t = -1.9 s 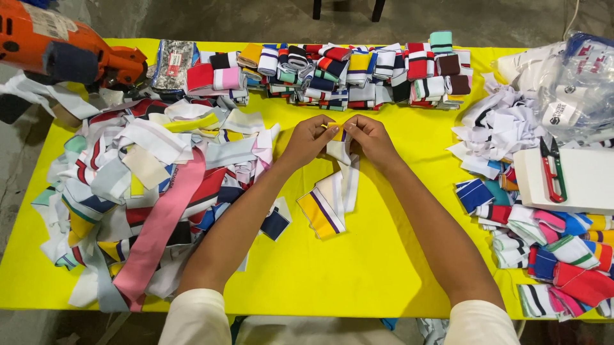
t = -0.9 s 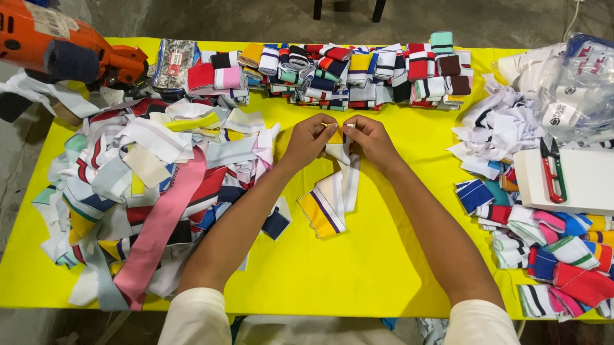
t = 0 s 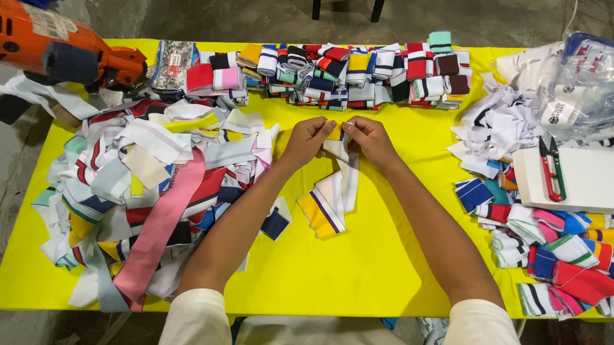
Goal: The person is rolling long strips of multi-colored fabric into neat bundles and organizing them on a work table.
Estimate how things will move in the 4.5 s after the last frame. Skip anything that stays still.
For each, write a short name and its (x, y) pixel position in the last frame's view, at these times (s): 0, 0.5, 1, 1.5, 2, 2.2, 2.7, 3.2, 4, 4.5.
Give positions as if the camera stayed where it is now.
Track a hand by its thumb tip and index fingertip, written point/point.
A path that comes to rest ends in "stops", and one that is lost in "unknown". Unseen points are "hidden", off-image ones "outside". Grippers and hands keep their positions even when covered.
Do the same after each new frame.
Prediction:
left hand: (333, 120)/(333, 136) (333, 122)/(336, 129) (332, 125)/(335, 125) (332, 127)/(334, 122) (331, 128)/(334, 122) (330, 130)/(334, 123) (329, 131)/(333, 124) (329, 131)/(333, 127) (327, 131)/(337, 125) (322, 117)/(333, 107)
right hand: (344, 125)/(340, 136) (342, 128)/(339, 137) (339, 133)/(337, 134) (342, 131)/(340, 127) (347, 130)/(342, 126) (346, 128)/(341, 123) (346, 129)/(343, 121) (349, 128)/(345, 122) stops

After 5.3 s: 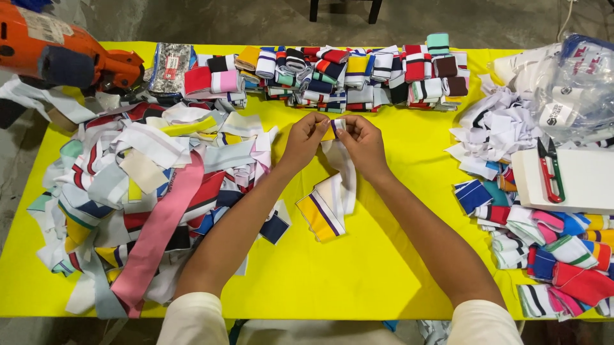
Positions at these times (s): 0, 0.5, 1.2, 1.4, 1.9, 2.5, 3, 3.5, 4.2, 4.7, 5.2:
left hand: (326, 119)/(332, 123) (326, 119)/(331, 119) (332, 124)/(333, 120) (333, 128)/(334, 132) (331, 126)/(332, 125) (336, 128)/(333, 104) (332, 129)/(335, 125) (329, 129)/(333, 121) (322, 124)/(336, 114) (330, 130)/(331, 128) (327, 124)/(331, 122)

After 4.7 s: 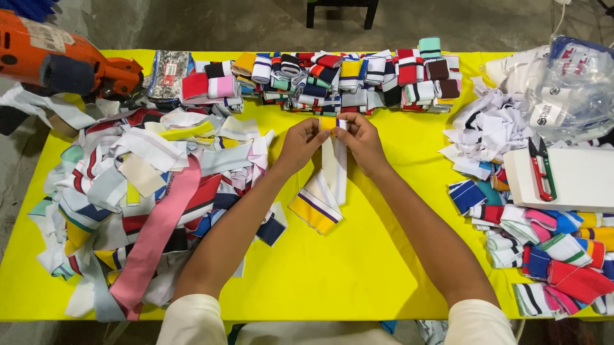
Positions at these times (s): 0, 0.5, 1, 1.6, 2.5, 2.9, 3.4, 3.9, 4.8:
left hand: (325, 132)/(326, 131) (321, 126)/(325, 125) (328, 130)/(325, 122) (340, 135)/(327, 100) (328, 128)/(324, 128) (328, 128)/(325, 123) (324, 126)/(322, 120) (325, 133)/(327, 124) (321, 125)/(327, 124)
right hand: (334, 130)/(338, 117) (336, 130)/(337, 124) (333, 134)/(324, 133) (335, 126)/(328, 132) (333, 131)/(326, 132) (334, 131)/(328, 126) (335, 131)/(330, 121) (338, 129)/(334, 120) (332, 135)/(330, 123)

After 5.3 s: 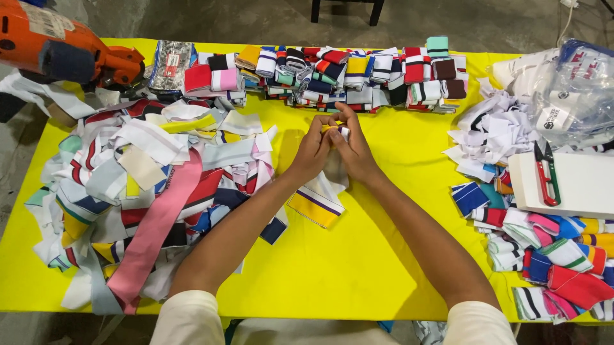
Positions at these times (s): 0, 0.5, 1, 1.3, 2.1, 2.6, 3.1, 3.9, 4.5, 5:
yellow, navy and white striped fabric strip: (334, 165) (333, 163) (362, 147) (362, 141) (334, 157) (330, 160) (332, 156) (331, 156) (335, 154) (337, 155)
left hand: (333, 132)/(337, 127) (327, 127)/(327, 119) (352, 169)/(357, 158) (333, 190)/(351, 190) (325, 124)/(327, 125) (325, 126)/(329, 123) (326, 126)/(327, 120) (326, 125)/(327, 124) (329, 130)/(329, 125) (328, 136)/(334, 129)
right hand: (332, 130)/(334, 106) (332, 131)/(329, 122) (397, 91)/(395, 89) (398, 87)/(393, 80) (342, 129)/(331, 132) (331, 130)/(334, 117) (339, 128)/(334, 127) (338, 134)/(331, 129) (345, 130)/(339, 124) (343, 135)/(339, 128)

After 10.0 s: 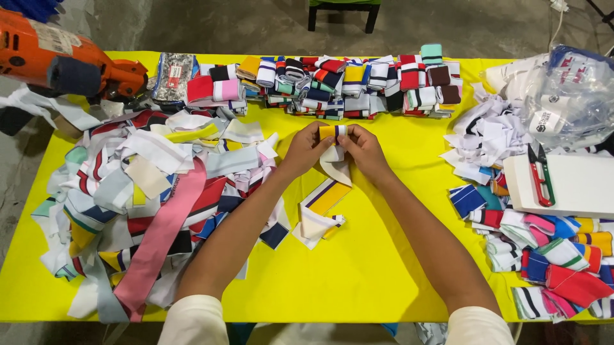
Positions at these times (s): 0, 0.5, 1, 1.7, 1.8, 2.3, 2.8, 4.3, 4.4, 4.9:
right hand: (340, 139)/(336, 135) (335, 138)/(350, 116) (333, 142)/(337, 118) (339, 138)/(333, 138) (341, 138)/(335, 137) (342, 138)/(339, 133) (340, 140)/(338, 134) (331, 147)/(343, 113) (331, 148)/(339, 116) (332, 145)/(328, 141)

